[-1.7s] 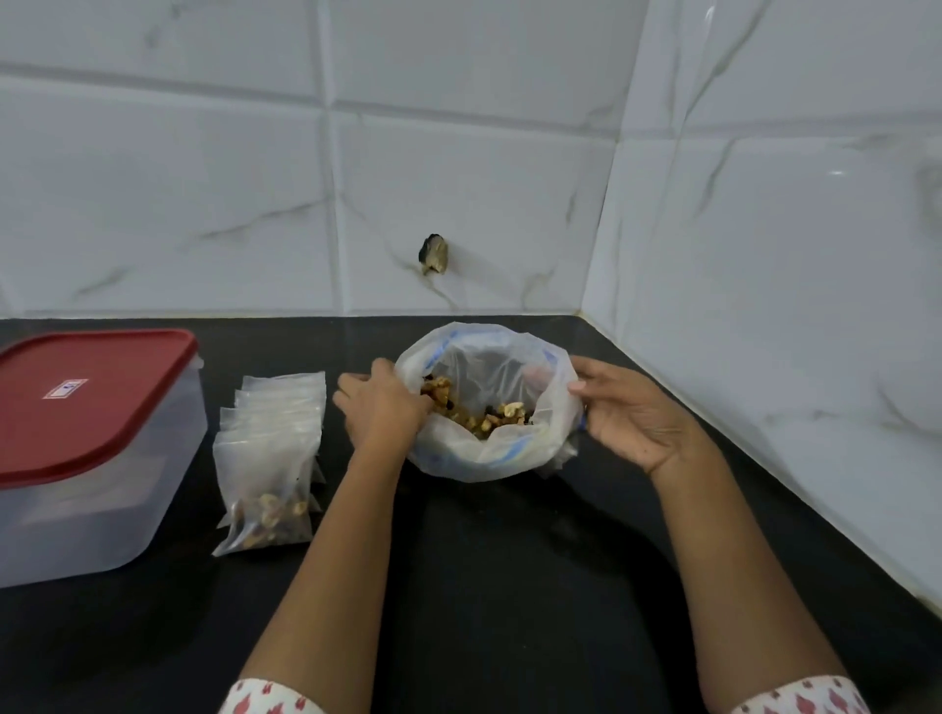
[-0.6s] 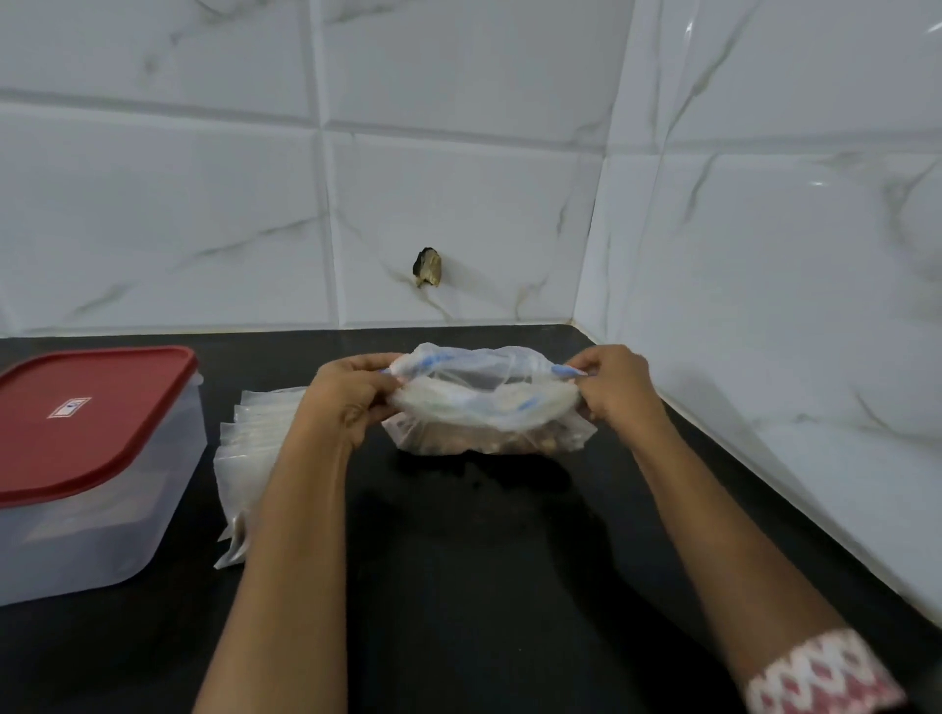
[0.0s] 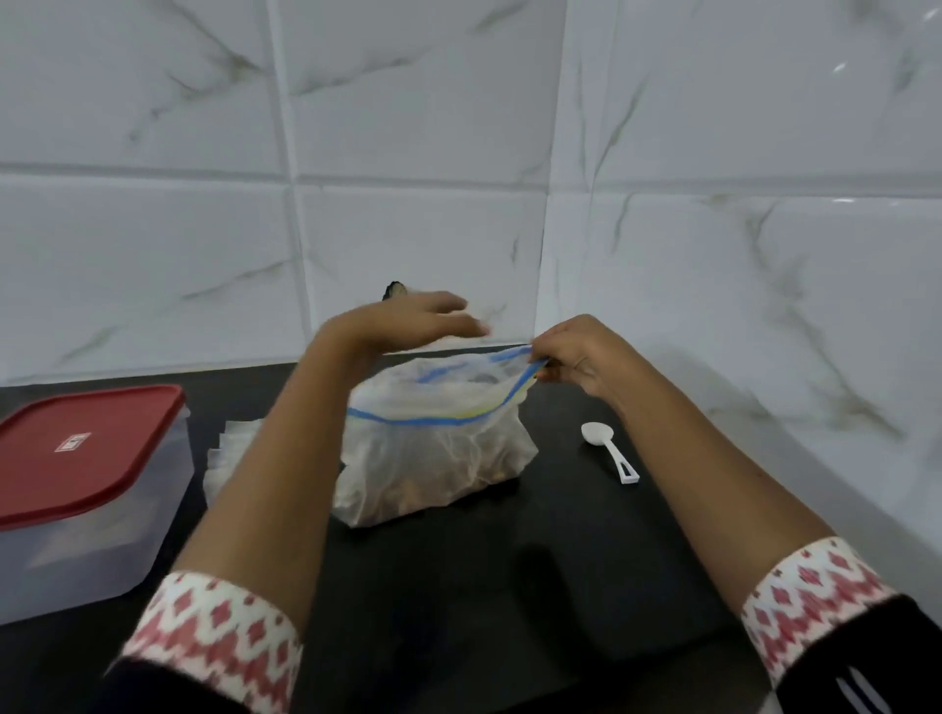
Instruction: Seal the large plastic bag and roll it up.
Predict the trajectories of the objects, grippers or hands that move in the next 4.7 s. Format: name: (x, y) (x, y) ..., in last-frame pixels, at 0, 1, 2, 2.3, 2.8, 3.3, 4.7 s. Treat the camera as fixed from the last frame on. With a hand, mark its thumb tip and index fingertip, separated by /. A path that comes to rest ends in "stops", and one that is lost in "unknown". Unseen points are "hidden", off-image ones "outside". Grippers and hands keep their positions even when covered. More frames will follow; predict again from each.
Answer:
large zip bag of nuts: (437, 439) (460, 400) (451, 409) (455, 387) (449, 382) (441, 353) (442, 465)
left hand: (484, 336)/(474, 308) (527, 246)/(504, 247) (407, 417)/(353, 377) (399, 451)/(382, 440) (344, 244)/(355, 256) (322, 183)/(334, 208) (351, 513)/(353, 507)
right hand: (532, 360)/(527, 356) (514, 437)/(533, 426) (380, 317)/(389, 310) (384, 245)/(396, 243) (529, 303)/(528, 281) (552, 197)/(552, 223) (516, 511)/(497, 494)

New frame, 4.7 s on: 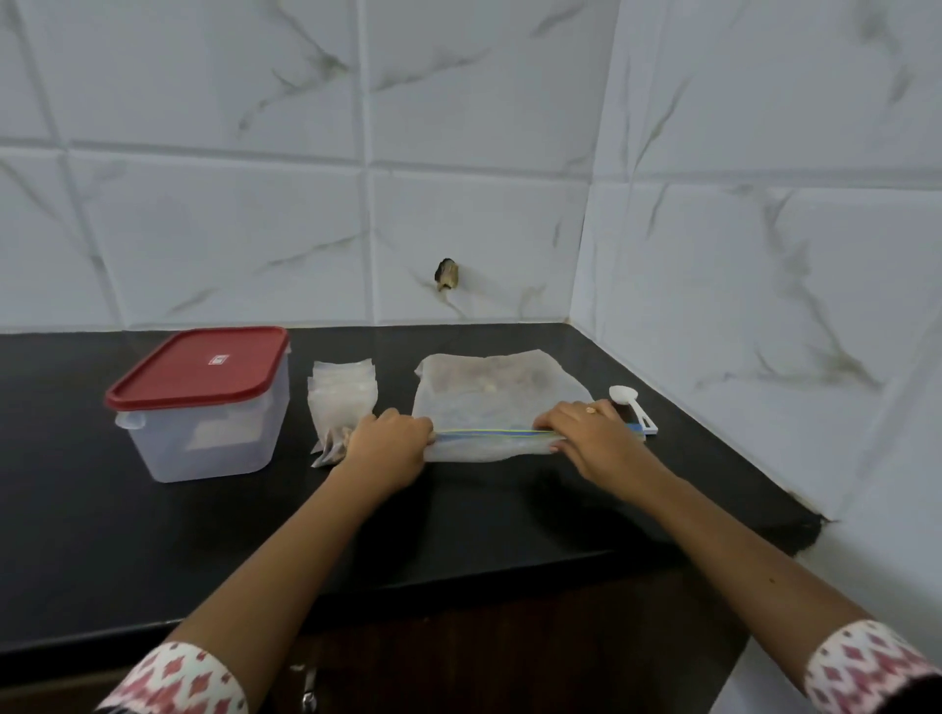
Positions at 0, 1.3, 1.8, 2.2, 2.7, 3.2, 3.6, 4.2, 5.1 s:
left hand: (420, 431)/(420, 429) (495, 420)/(482, 419) (482, 407)/(477, 412) (485, 403)/(483, 403) (492, 408)/(482, 397) (498, 402)/(486, 388) (482, 383)/(483, 387) (472, 379)/(475, 382) (476, 373)/(464, 366)
right hand: (552, 440)/(536, 428) (520, 431)/(522, 418) (510, 432)/(518, 422) (527, 406)/(514, 404) (509, 402)/(500, 402) (521, 397)/(508, 398) (512, 407)/(517, 402) (512, 394)/(513, 390) (500, 388)/(504, 393)

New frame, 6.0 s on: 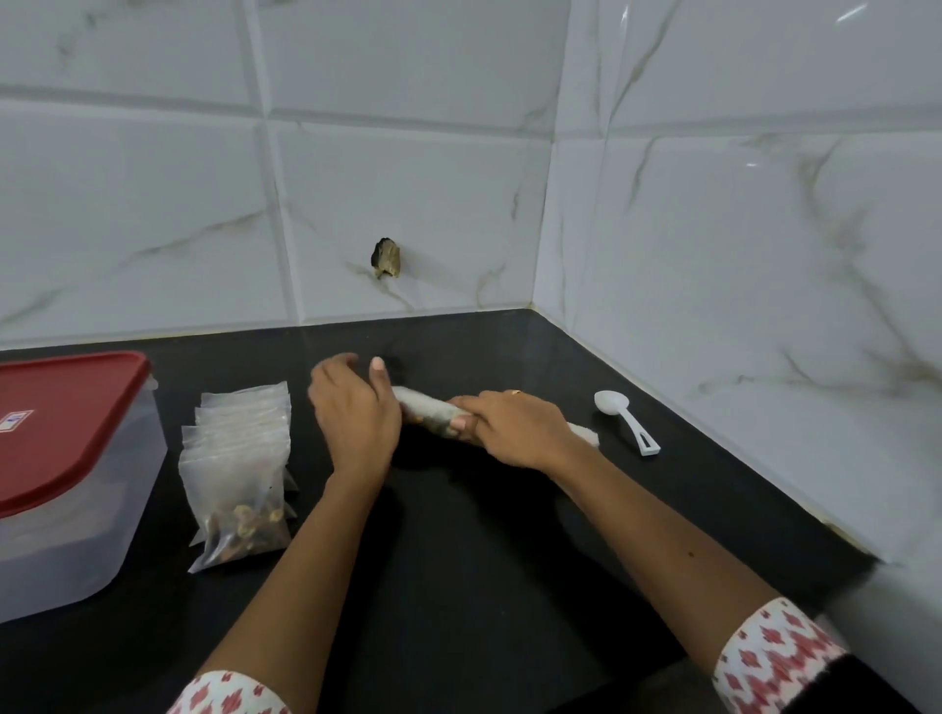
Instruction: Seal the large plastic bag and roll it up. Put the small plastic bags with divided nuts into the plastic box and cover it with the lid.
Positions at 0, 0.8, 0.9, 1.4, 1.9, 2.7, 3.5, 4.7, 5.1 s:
large zip bag of nuts: (453, 420) (572, 439) (578, 441) (570, 448) (574, 433) stops
red box lid: (52, 424) (52, 424) (52, 424) (52, 424) (52, 424) (69, 438) (47, 426) outside outside
left hand: (370, 358)/(350, 356) (564, 419)/(525, 384) (568, 414)/(529, 386) (512, 391)/(479, 350) (185, 313)/(160, 276) outside outside/(19, 362) outside outside
right hand: (457, 410)/(445, 397) (584, 404)/(566, 409) (585, 402)/(566, 403) (553, 350)/(546, 341) (284, 298)/(292, 283) (149, 361)/(184, 363) (117, 300)/(137, 303) (96, 247)/(45, 278) outside

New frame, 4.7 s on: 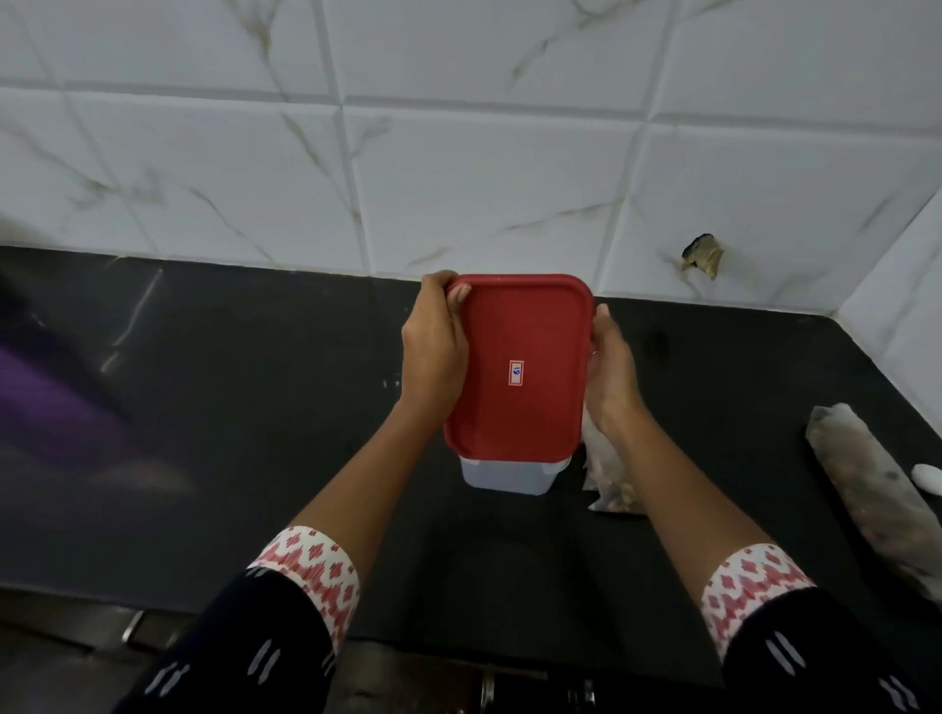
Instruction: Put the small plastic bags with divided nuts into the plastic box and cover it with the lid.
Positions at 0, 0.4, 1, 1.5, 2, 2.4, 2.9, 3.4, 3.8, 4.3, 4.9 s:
large zip bag of nuts: (877, 498) (877, 498) (877, 498) (877, 498) (877, 498) (877, 498) (876, 486) (871, 457) (674, 358) (520, 359) (507, 364)
red box lid: (517, 369) (525, 442) (525, 575) (514, 591) (509, 588) (512, 556) stops
left hand: (452, 283)/(459, 288) (472, 387)/(465, 372) (478, 620)/(490, 582) (523, 650)/(478, 560) (561, 589)/(539, 536) (730, 524)/(731, 484) (866, 505)/(842, 473) (851, 440)/(852, 420) (662, 321)/(663, 312) (507, 355)/(502, 323) (508, 392)/(509, 386)
right hand: (589, 307)/(558, 324) (573, 427)/(558, 454) (574, 526)/(580, 451) (560, 562)/(553, 503) (597, 543)/(578, 500) (808, 484)/(797, 457) (850, 497)/(897, 493) (845, 450)/(853, 438) (666, 333)/(657, 327) (510, 359)/(523, 338) (507, 403)/(505, 402)

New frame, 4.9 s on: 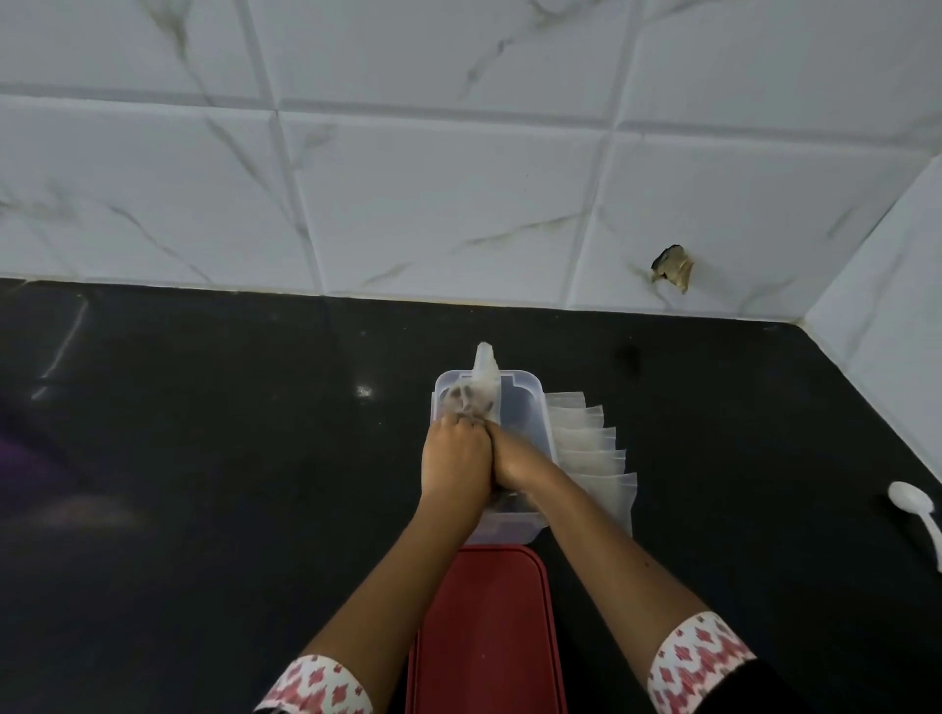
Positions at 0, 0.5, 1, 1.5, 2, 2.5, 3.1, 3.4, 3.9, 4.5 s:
large zip bag of nuts: (474, 405) (487, 397) (479, 400) (471, 405) (499, 458) stops
pair of small nut bags: (608, 498) (608, 498) (608, 498) (608, 498) (612, 496) (607, 488) (625, 496) (608, 427) (502, 412) (501, 430)
left hand: (476, 433)/(477, 424) (487, 437)/(475, 386) (490, 462)/(474, 381) (502, 431)/(493, 395) (618, 505)/(563, 453) (594, 499)/(579, 468) (599, 489)/(597, 462) (567, 405)/(563, 384) (470, 388)/(472, 381) (503, 419)/(471, 402)
right hand: (476, 444)/(474, 439) (484, 411)/(493, 372) (480, 415)/(477, 403) (540, 390)/(517, 375) (632, 484)/(631, 470) (630, 477)/(625, 474) (650, 476)/(641, 474) (634, 402)/(628, 400) (527, 381)/(528, 381) (527, 394)/(526, 388)

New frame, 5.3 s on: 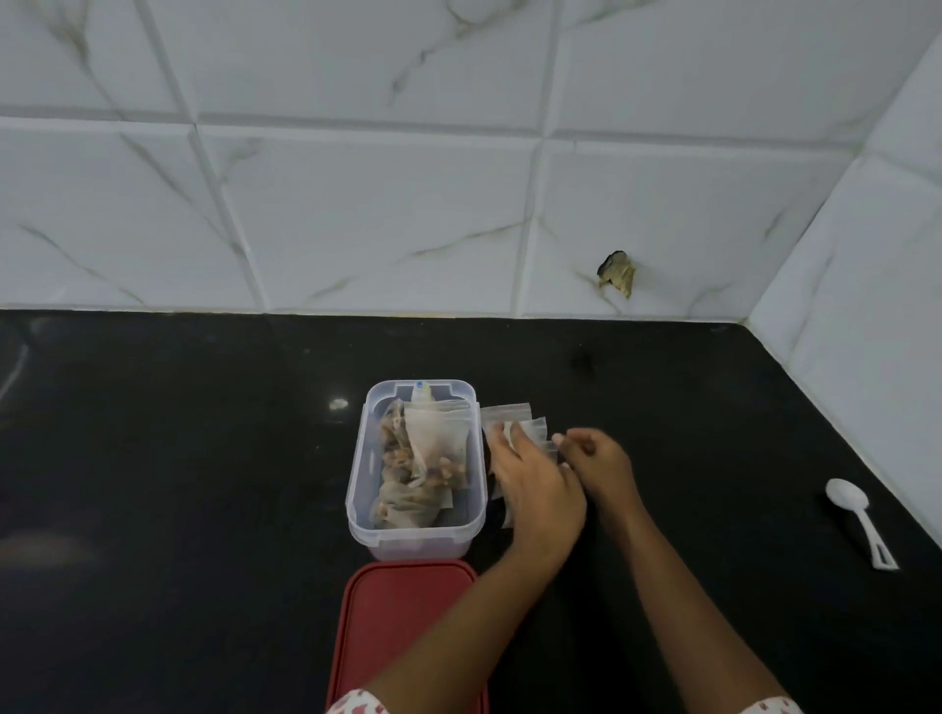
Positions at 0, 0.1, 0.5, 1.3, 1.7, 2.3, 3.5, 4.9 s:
pair of small nut bags: (533, 442) (529, 445) (532, 446) (533, 449) (522, 399) (444, 448) (441, 477) (441, 477)
single small nut bag: (506, 414) (506, 414) (506, 414) (506, 414) (506, 414) hidden (548, 419) (443, 424)
left hand: (558, 459)/(507, 416) (557, 469)/(496, 436) (543, 469)/(494, 433) (533, 461)/(502, 427) (495, 405)/(483, 363) (425, 467)/(411, 420) (536, 416)/(491, 395) (403, 409)/(401, 374)
right hand: (557, 438)/(560, 431) (554, 456)/(553, 451) (556, 454)/(549, 452) (555, 444)/(550, 438) (551, 382)/(548, 375) (464, 427)/(473, 422) (545, 420)/(545, 412) (473, 390)/(470, 380)

